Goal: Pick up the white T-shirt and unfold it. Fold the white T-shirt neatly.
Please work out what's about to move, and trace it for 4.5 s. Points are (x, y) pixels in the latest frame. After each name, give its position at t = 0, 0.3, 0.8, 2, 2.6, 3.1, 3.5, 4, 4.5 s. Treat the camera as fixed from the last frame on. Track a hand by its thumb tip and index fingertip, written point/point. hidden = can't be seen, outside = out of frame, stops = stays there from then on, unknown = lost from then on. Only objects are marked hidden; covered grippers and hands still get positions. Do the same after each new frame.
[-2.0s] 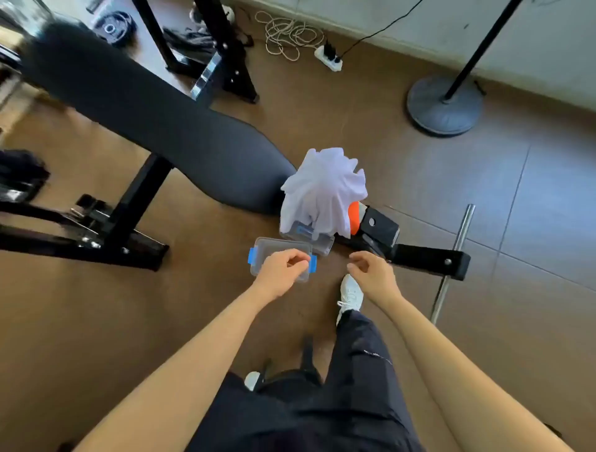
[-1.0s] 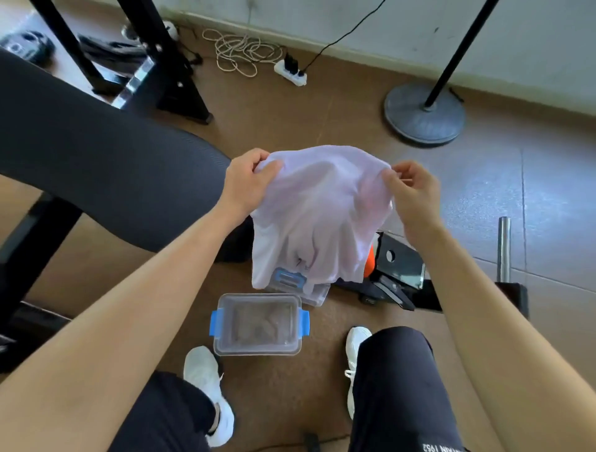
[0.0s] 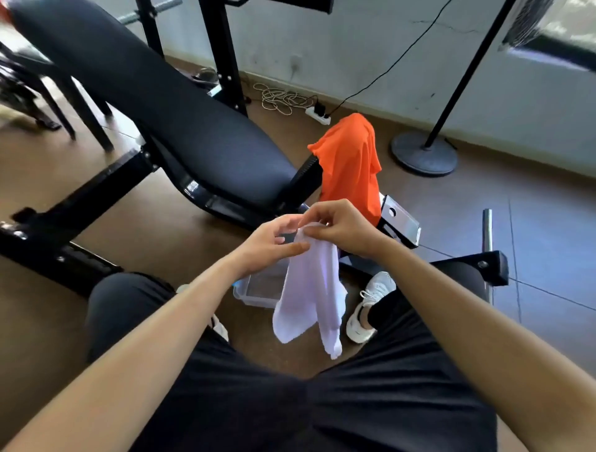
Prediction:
white T-shirt: (311, 287) (292, 297) (276, 270) (262, 271) (277, 267) (257, 281) (248, 275) (239, 270) (254, 261)
left hand: (310, 247)/(314, 224) (291, 266)/(289, 271) (266, 253)/(258, 256) (216, 232)/(211, 253) (245, 239)/(243, 252) (272, 240)/(272, 244) (246, 230)/(249, 233) (207, 225)/(212, 235) (201, 226)/(208, 238)
right hand: (307, 231)/(304, 228) (309, 283)/(314, 279) (313, 252)/(314, 254) (327, 266)/(327, 259) (315, 212)/(309, 216) (269, 233)/(273, 230) (280, 276)/(275, 263) (302, 275)/(297, 274) (330, 214)/(326, 211)

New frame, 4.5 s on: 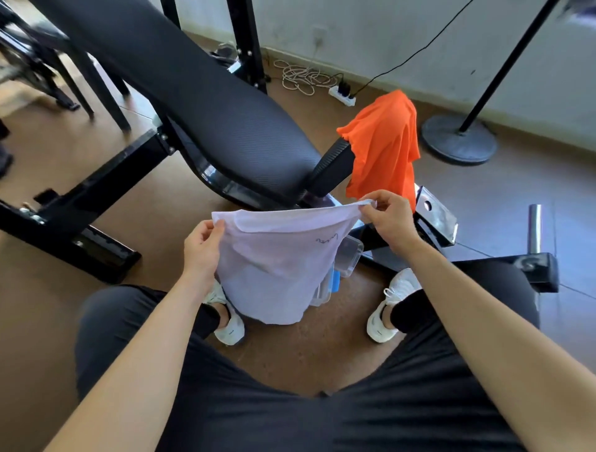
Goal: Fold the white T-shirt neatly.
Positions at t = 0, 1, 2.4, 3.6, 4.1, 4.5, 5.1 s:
white T-shirt: (277, 259) (298, 265) (298, 288) (363, 239) (376, 235) (397, 230) (403, 241)
left hand: (220, 218)/(228, 231) (221, 209)/(230, 215) (306, 238)/(306, 229) (342, 260)/(332, 233) (342, 264)/(341, 244) (367, 266)/(355, 243) (338, 257)/(335, 250)
right hand: (363, 208)/(359, 205) (362, 189)/(372, 204) (304, 249)/(299, 228) (376, 165)/(381, 169) (399, 154)/(406, 157) (421, 146)/(430, 149) (454, 158)/(458, 161)

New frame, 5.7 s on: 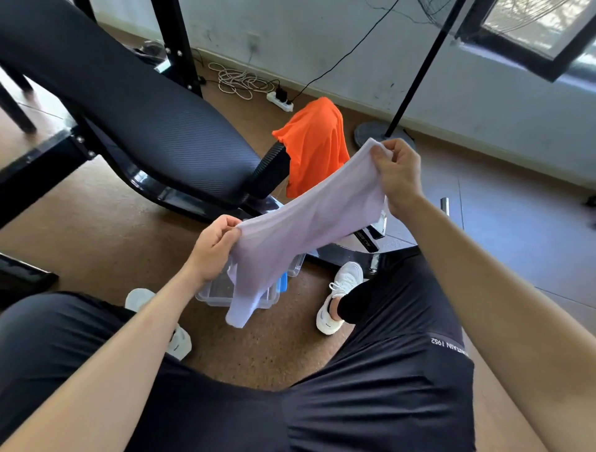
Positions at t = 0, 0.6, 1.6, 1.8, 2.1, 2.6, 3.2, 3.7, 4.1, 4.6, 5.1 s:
white T-shirt: (303, 226) (328, 196) (340, 217) (336, 223) (323, 205) (311, 227) (308, 196) (321, 154) (322, 155) (285, 201) (242, 221)
left hand: (240, 228)/(245, 233) (287, 256)/(285, 257) (308, 244)/(306, 230) (295, 252)/(294, 249) (282, 247)/(275, 243) (268, 247)/(264, 230) (259, 227)/(261, 219) (261, 207)/(263, 212) (270, 190)/(258, 206) (245, 193)/(244, 209) (243, 183)/(248, 193)
right hand: (373, 148)/(374, 152) (368, 89)/(372, 96) (362, 125)/(357, 126) (371, 118)/(368, 123) (373, 116)/(369, 124) (379, 159)/(377, 161) (377, 129)/(376, 127) (367, 72)/(363, 71) (390, 63)/(387, 67) (361, 150)/(360, 152) (283, 240)/(281, 244)

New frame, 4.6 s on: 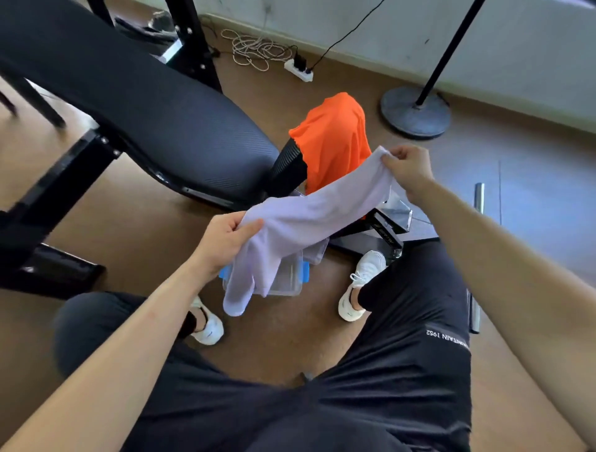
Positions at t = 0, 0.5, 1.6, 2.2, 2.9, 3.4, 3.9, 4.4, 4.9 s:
white T-shirt: (303, 219) (259, 248) (264, 239) (257, 238) (277, 255) (275, 234) (279, 259) (280, 258) (294, 253)
left hand: (262, 219)/(261, 233) (259, 210)/(264, 218) (216, 197)/(225, 196) (215, 196)/(219, 198) (227, 238)/(227, 230) (226, 211)/(223, 214) (246, 227)/(241, 233) (269, 213)/(297, 223) (277, 244)/(264, 207)
right hand: (384, 155)/(382, 157) (302, 253)/(300, 255) (306, 212)/(313, 221) (313, 214)/(315, 207) (321, 220)/(320, 219) (324, 207)/(324, 204) (312, 218)/(311, 228) (281, 232)/(292, 230) (304, 229)/(298, 223)

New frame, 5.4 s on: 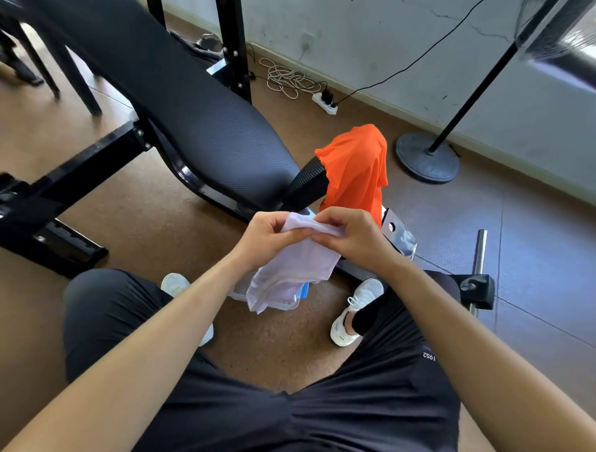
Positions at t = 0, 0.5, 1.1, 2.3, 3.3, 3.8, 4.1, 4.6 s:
white T-shirt: (296, 261) (315, 238) (324, 256) (286, 279) (280, 289) (290, 289) (302, 286) (313, 288)
left hand: (309, 230)/(312, 223) (299, 269)/(298, 268) (282, 272)/(282, 277) (282, 276)/(281, 272) (280, 262)/(277, 250) (280, 279)/(278, 258) (298, 293)/(299, 267) (307, 313)/(319, 294)
right hand: (315, 236)/(311, 229) (334, 209)/(331, 202) (388, 212)/(386, 210) (271, 323)/(267, 296) (295, 297)/(282, 271) (307, 299)/(301, 274) (308, 297)/(305, 274) (318, 288)/(317, 279)

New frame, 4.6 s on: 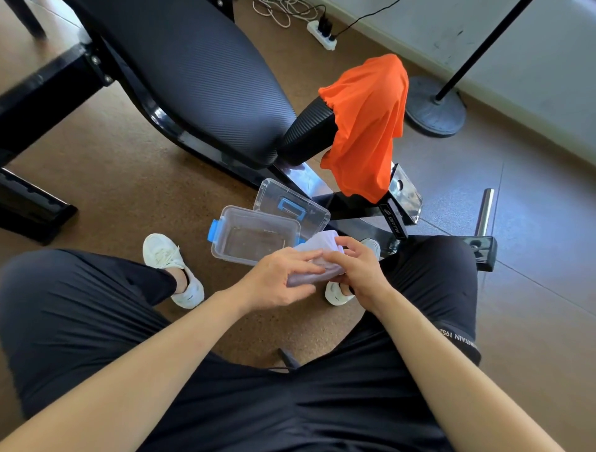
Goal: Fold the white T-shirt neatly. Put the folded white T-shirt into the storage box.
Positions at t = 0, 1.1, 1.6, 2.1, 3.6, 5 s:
white T-shirt: (319, 256) (258, 219) (261, 233) (251, 233) (233, 234) (300, 212)
left hand: (313, 285)/(326, 264) (260, 219)/(247, 215) (261, 233)/(254, 228) (245, 234)/(238, 228) (224, 245)/(214, 230) (341, 120)/(338, 131)
right hand: (324, 256)/(322, 246) (273, 257)/(261, 239) (261, 235)/(266, 219) (253, 241)/(255, 225) (244, 244)/(241, 229) (397, 120)/(397, 122)

